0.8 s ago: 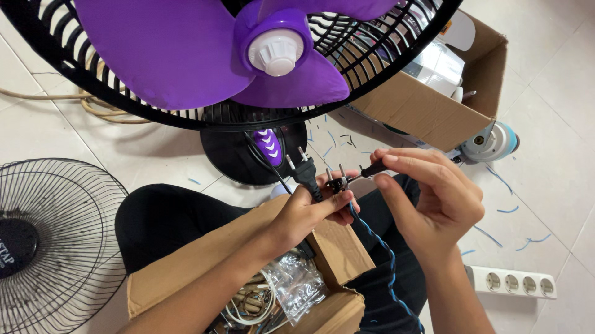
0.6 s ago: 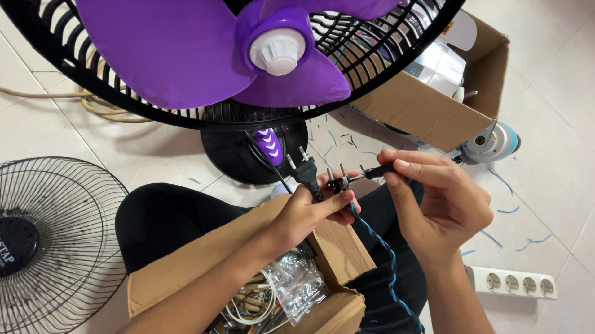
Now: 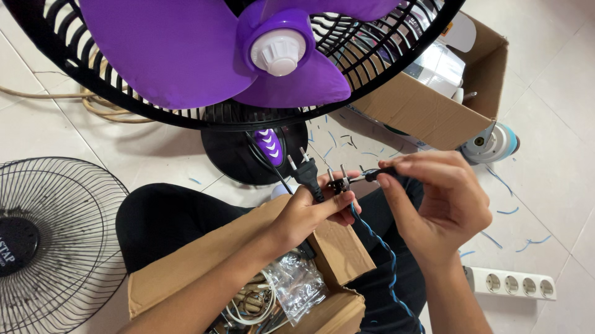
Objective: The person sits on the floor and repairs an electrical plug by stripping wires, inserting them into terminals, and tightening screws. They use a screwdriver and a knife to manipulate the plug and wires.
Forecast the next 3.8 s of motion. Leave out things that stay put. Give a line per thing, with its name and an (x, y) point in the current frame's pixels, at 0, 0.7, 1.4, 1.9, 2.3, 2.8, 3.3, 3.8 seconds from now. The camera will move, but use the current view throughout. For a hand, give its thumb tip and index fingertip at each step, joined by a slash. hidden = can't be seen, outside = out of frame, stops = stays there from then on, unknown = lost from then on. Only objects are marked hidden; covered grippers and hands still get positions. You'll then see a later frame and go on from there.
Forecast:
right hand: (384, 173)/(405, 165) (390, 176)/(401, 173) (378, 174)/(398, 165) (375, 172)/(389, 161) (377, 174)/(397, 165) (378, 170)/(399, 158) (375, 171)/(394, 157) (371, 178)/(389, 160)

